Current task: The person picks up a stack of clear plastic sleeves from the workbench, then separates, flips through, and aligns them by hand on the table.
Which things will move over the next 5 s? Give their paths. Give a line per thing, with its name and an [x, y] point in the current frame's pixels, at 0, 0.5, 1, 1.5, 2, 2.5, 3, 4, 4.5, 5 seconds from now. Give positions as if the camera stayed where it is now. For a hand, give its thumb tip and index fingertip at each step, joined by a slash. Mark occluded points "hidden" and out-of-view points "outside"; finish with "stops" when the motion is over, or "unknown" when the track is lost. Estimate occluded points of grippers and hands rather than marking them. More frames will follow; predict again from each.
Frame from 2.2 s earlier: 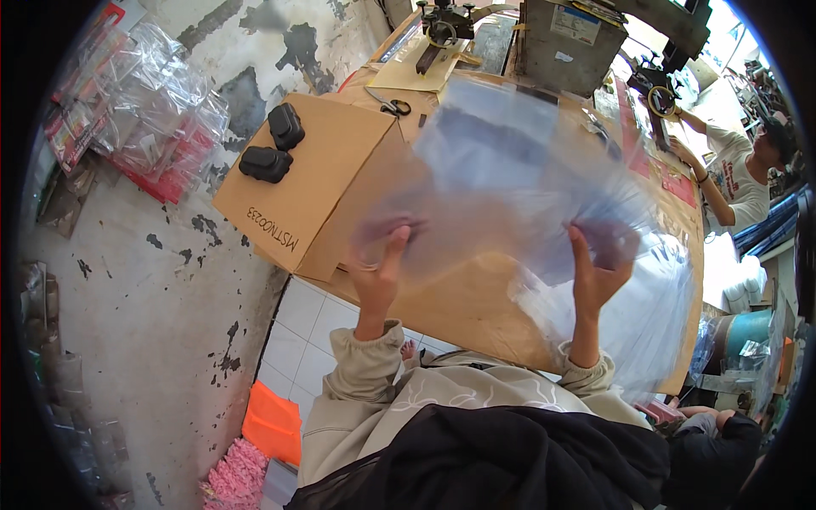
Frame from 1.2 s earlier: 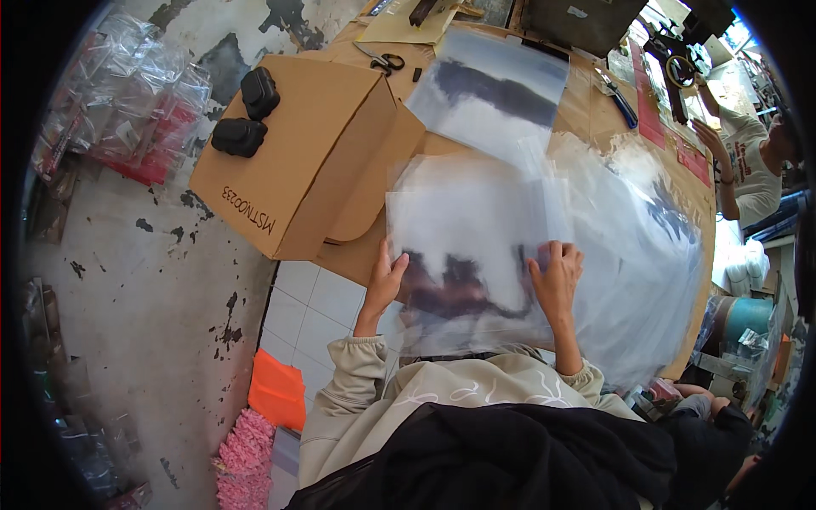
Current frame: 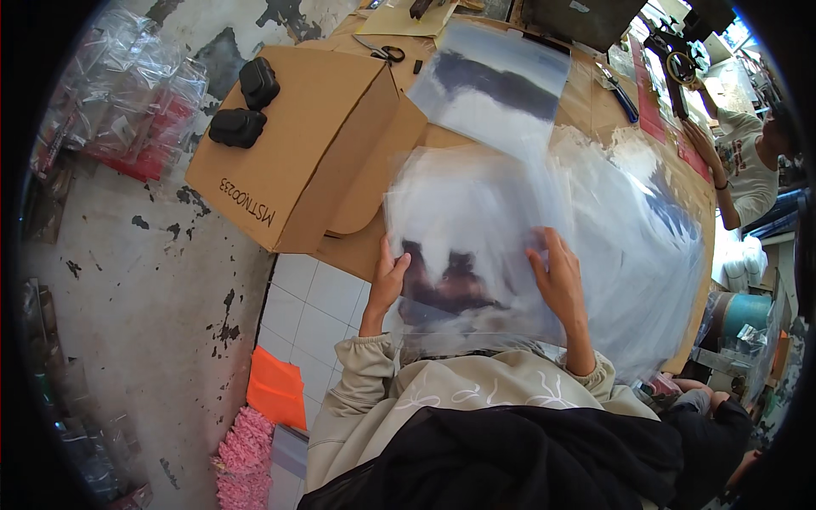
stack of clear plastic sleeves: [469, 249] [475, 246] [471, 248] [476, 252] [471, 251] [469, 252] [474, 252] [489, 240] [473, 246] [482, 250]
right hand: [535, 252]/[549, 225] [539, 232]/[550, 220] [547, 232]/[550, 222] [534, 260]/[540, 235] [540, 256]/[555, 236] [525, 271]/[536, 239] [542, 256]/[556, 239] [557, 275]/[562, 259] [537, 268]/[549, 253] [552, 278]/[566, 256]

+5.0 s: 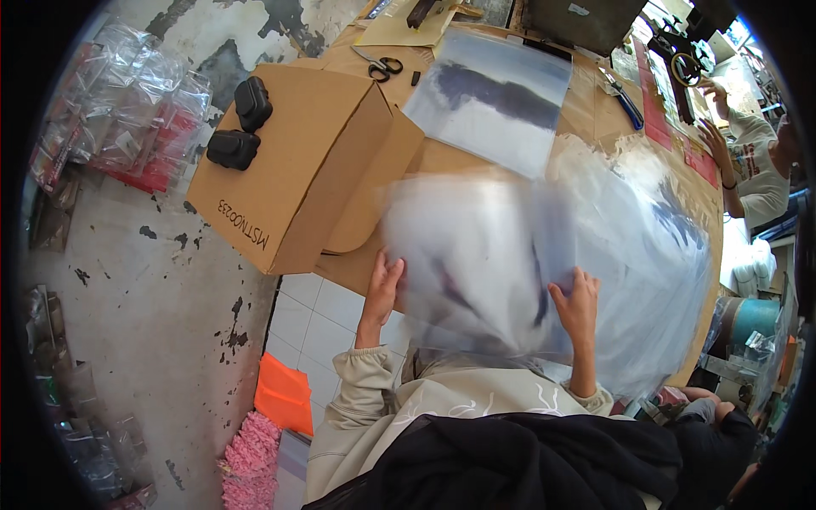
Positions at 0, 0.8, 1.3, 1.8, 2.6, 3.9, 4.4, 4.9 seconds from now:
stack of clear plastic sleeves: [479, 265] [486, 265] [515, 250] [480, 248] [479, 243] [527, 196] [511, 264] [523, 193]
left hand: [401, 261]/[393, 243] [420, 265]/[408, 235] [448, 248]/[450, 226] [376, 258]/[365, 234] [387, 239]/[364, 206] [402, 240]/[398, 203] [452, 250]/[445, 222] [449, 225]/[423, 176]
right hand: [551, 292]/[566, 270] [549, 279]/[570, 242] [573, 279]/[576, 268] [560, 289]/[598, 270] [499, 267]/[594, 172] [597, 265]/[604, 239] [557, 290]/[593, 267] [556, 274]/[597, 239]

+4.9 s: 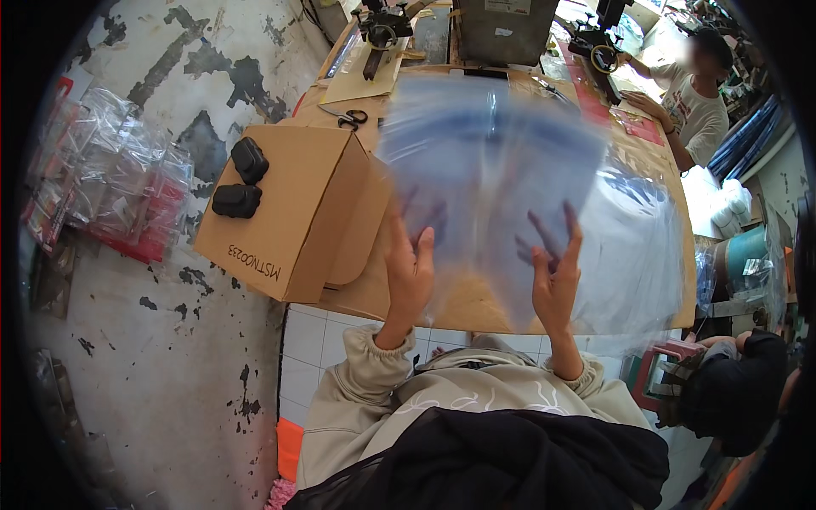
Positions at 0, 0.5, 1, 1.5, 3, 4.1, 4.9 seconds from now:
stack of clear plastic sleeves: [490, 191] [473, 217] [470, 211] [465, 206] [485, 266] [463, 224] [470, 168]
left hand: [436, 234]/[405, 199] [399, 232]/[374, 199] [395, 222]/[370, 201] [377, 249]/[346, 213] [422, 252]/[405, 227] [380, 261]/[365, 249] [462, 245]/[465, 248]
right hand: [535, 251]/[561, 211] [546, 239]/[552, 215] [540, 236]/[543, 223] [541, 244]/[540, 235] [546, 235]/[548, 226] [524, 245]/[532, 239] [554, 143]/[549, 119]

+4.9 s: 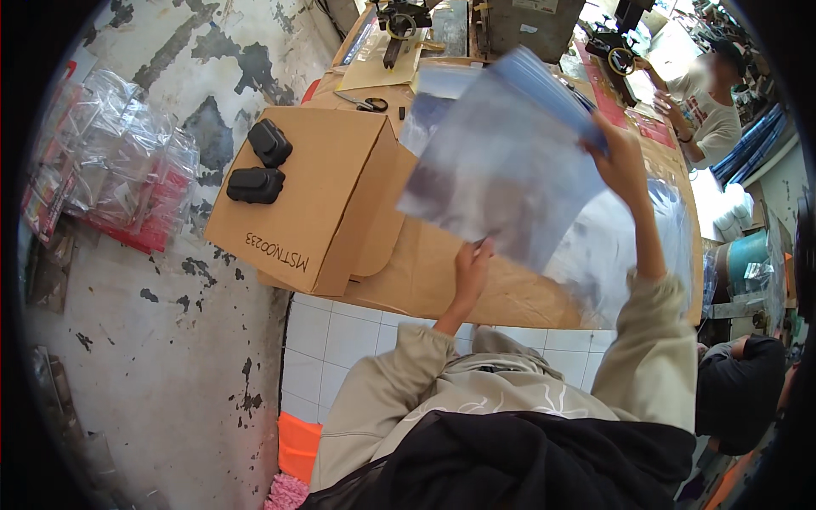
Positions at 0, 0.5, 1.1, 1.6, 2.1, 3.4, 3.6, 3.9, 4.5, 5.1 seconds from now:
stack of clear plastic sleeves: [504, 163] [464, 115] [469, 126] stops
single clear plastic sleeve: hidden hidden hidden hidden [469, 122] [492, 119] [561, 106] [583, 107] [469, 134] [465, 133]
left hand: [485, 240]/[487, 242] [476, 167]/[481, 175] [496, 238]/[483, 221] [535, 263]/[530, 237] [510, 188]/[513, 171] [467, 142]/[466, 142] [509, 170]/[505, 154] [517, 193]/[514, 172] [474, 200]/[454, 182] [489, 201]/[466, 164]
right hand: [583, 144]/[579, 120] [483, 77]/[474, 65] [564, 136]/[562, 116] [640, 255]/[661, 247] [530, 191]/[533, 178] [565, 137]/[559, 134] [626, 115]/[621, 104] [646, 64]/[638, 52] [494, 73]/[492, 74] [498, 85]/[488, 73]

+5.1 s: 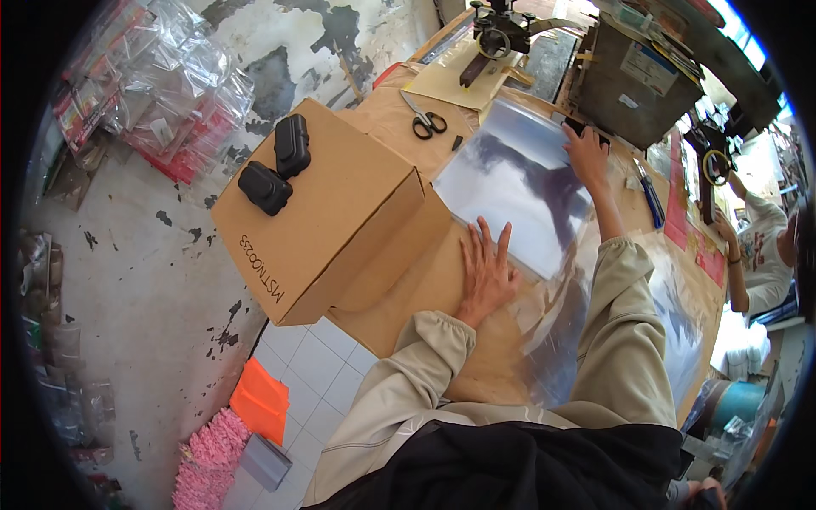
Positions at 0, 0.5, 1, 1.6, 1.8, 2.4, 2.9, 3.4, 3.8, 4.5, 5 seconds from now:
loose bunch of clear plastic sleeves: hidden [600, 339] [596, 346] [593, 347] [593, 345] [599, 350] [485, 343] [488, 348] [491, 356] [477, 348] [479, 351]
left hand: [512, 269]/[503, 224] [533, 358]/[537, 325] [534, 367]/[536, 343] [533, 364]/[535, 341] [531, 367]/[533, 344] [483, 332]/[495, 322] [418, 335]/[432, 324] [432, 343]/[433, 310] [420, 337]/[430, 306] [417, 333]/[422, 307] [405, 320]/[414, 308]
right hand: [574, 146]/[568, 129] [605, 385]/[638, 363] [558, 416]/[581, 390] [601, 393]/[616, 370] [607, 392]/[619, 370] [621, 435]/[624, 414] [542, 366]/[582, 356] [567, 370]/[572, 346] [589, 391]/[587, 380] [524, 389]/[535, 372] [547, 390]/[562, 383]

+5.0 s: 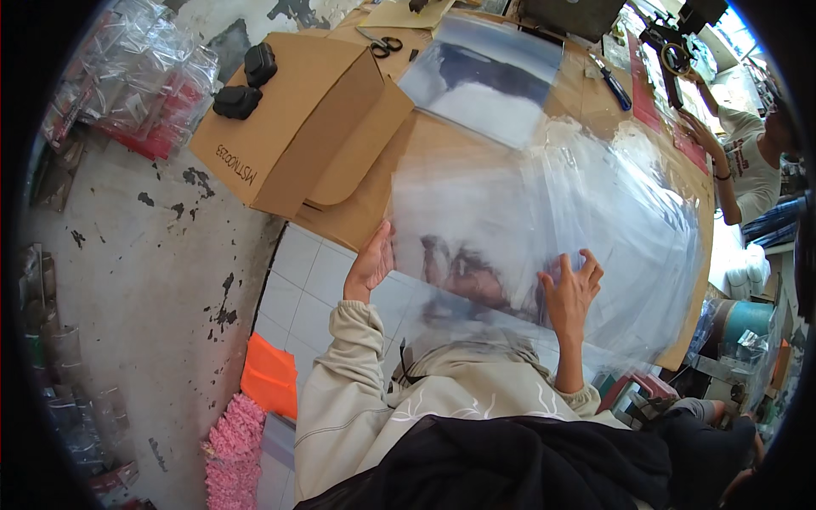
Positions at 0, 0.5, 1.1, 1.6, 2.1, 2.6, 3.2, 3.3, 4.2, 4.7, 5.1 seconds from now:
loose bunch of clear plastic sleeves: [468, 245] [459, 250] [463, 245] [466, 249] [462, 248] [457, 250] [454, 248] stops
right hand: [548, 276]/[563, 266] [518, 302]/[525, 283] [550, 265]/[557, 248] [548, 271]/[552, 248] [530, 258]/[542, 234] [529, 254]/[535, 234] [526, 261]/[531, 241] [526, 274]/[529, 252] [502, 277]/[505, 260] [526, 250]/[529, 237] [525, 271]/[533, 242]

